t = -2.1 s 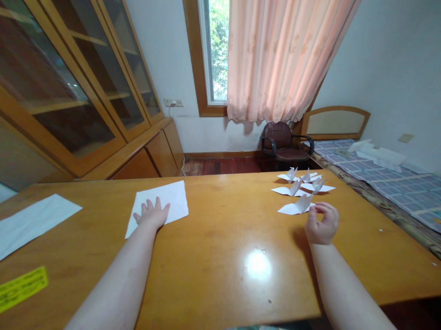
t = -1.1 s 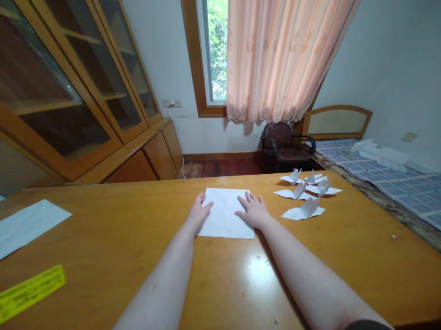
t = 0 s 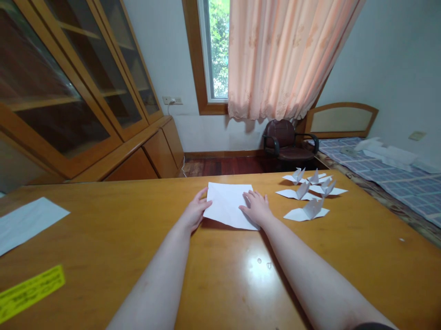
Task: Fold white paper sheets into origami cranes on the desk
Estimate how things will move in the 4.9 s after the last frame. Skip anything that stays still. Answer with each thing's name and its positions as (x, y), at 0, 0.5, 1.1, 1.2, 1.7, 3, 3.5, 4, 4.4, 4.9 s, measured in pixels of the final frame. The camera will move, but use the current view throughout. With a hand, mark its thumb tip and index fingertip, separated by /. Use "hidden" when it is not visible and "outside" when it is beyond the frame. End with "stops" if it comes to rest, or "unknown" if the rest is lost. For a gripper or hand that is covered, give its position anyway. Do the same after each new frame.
white square paper sheet: (230, 204) (228, 206) (219, 194) (220, 193) (223, 198) (225, 204) (225, 207) stops
left hand: (212, 202)/(209, 189) (210, 211)/(212, 200) (201, 197)/(200, 202) (203, 198)/(201, 203) (207, 203)/(201, 207) (226, 213)/(224, 203) (224, 213)/(220, 200) (210, 205)/(203, 196) (200, 203)/(190, 197) (194, 203)/(193, 197)
right hand: (240, 207)/(244, 194) (244, 202)/(240, 204) (239, 205)/(234, 202) (239, 204)/(236, 202) (245, 202)/(247, 196) (232, 214)/(229, 201) (230, 214)/(232, 199) (232, 212)/(236, 197) (242, 203)/(247, 191) (248, 200)/(250, 192)

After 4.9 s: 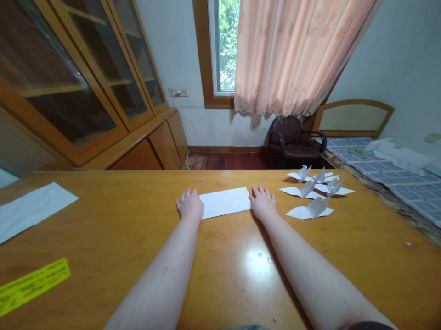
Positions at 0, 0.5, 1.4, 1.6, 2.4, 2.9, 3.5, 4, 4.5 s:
white square paper sheet: (225, 203) (231, 191) (231, 191) (231, 190) (234, 185) (228, 205) (231, 192) (230, 193) (228, 194)
left hand: (197, 195)/(197, 189) (213, 197)/(206, 189) (213, 194)/(210, 182) (215, 194)/(214, 182) (219, 198)/(217, 193) (223, 202)/(227, 196) (223, 201)/(223, 201) (221, 202)/(218, 189) (233, 215)/(233, 198)
right hand: (251, 196)/(254, 187) (252, 193)/(251, 187) (237, 204)/(239, 198) (235, 207)/(237, 198) (241, 197)/(237, 199) (239, 205)/(232, 204) (238, 200)/(238, 204) (240, 200)/(245, 203) (235, 205)/(229, 195)

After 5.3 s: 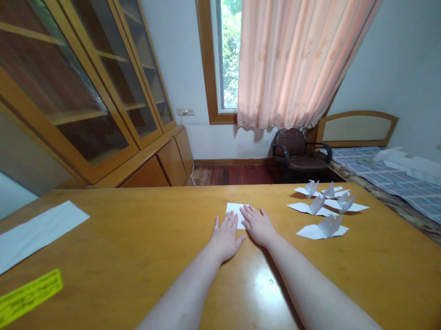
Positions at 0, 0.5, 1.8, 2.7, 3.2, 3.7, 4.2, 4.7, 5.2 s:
white square paper sheet: (238, 214) (238, 214) (239, 207) (235, 211) (238, 204) (243, 207) (238, 207) (237, 209) (237, 203)
left hand: (245, 235)/(238, 215) (231, 223)/(223, 210) (228, 211)/(232, 215) (232, 224)/(234, 213) (230, 222)/(230, 211) (242, 246)/(240, 214) (234, 227)/(230, 208) (227, 222)/(227, 206) (222, 215)/(225, 211)
right hand: (243, 221)/(240, 208) (242, 219)/(250, 204) (250, 212)/(246, 213) (248, 214)/(247, 220) (247, 219)/(249, 203) (251, 211)/(251, 213) (244, 230)/(244, 207) (255, 217)/(248, 204) (256, 208)/(255, 213)

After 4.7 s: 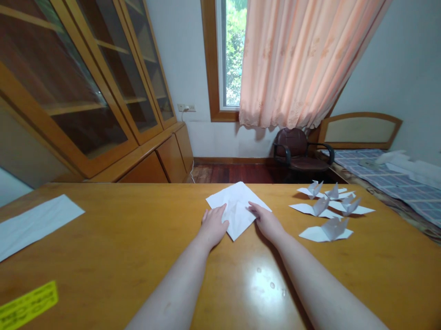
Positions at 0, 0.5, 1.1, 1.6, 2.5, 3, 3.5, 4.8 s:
left hand: (226, 221)/(227, 205) (221, 214)/(225, 210) (219, 208)/(215, 199) (218, 208)/(212, 203) (240, 233)/(241, 216) (226, 219)/(214, 208) (210, 213)/(199, 206) (220, 216)/(219, 207)
right hand: (256, 217)/(248, 203) (258, 208)/(255, 213) (262, 205)/(263, 211) (265, 205)/(266, 211) (238, 231)/(235, 210) (243, 224)/(249, 207) (255, 215)/(263, 204) (250, 219)/(256, 203)

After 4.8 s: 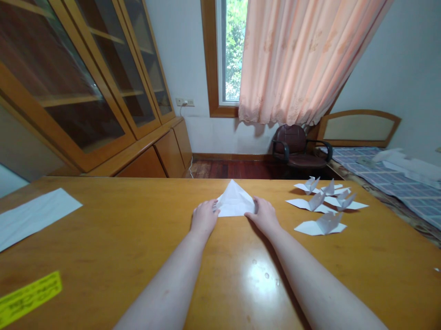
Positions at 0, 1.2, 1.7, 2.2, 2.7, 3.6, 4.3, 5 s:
white square paper sheet: (234, 201) (230, 193) (225, 194) (230, 197) (233, 193) (233, 201) stops
left hand: (218, 210)/(217, 202) (210, 207)/(215, 200) (214, 210)/(220, 207) (230, 216)/(235, 215) (230, 213)/(221, 191) (226, 213)/(225, 199) (235, 222)/(232, 207) (223, 213)/(216, 201)
right hand: (247, 213)/(254, 198) (255, 204)/(254, 197) (252, 206)/(254, 191) (242, 218)/(238, 207) (252, 206)/(247, 207) (254, 207)/(258, 210) (232, 230)/(231, 208) (240, 219)/(251, 202)

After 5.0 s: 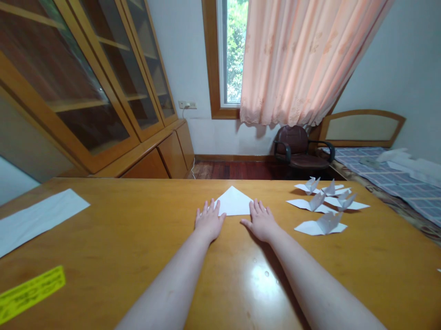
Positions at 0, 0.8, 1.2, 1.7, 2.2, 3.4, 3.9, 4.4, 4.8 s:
left hand: (224, 212)/(218, 201) (217, 209)/(208, 199) (218, 210)/(214, 198) (219, 210)/(220, 202) (218, 206)/(222, 203) (232, 214)/(233, 211) (215, 207)/(205, 201) (217, 210)/(208, 208) (218, 203)/(216, 194)
right hand: (241, 219)/(251, 202) (251, 209)/(265, 198) (254, 208)/(257, 199) (255, 208)/(255, 200) (259, 207)/(256, 206) (239, 225)/(236, 210) (241, 220)/(237, 215) (243, 216)/(241, 218) (242, 219)/(242, 211)

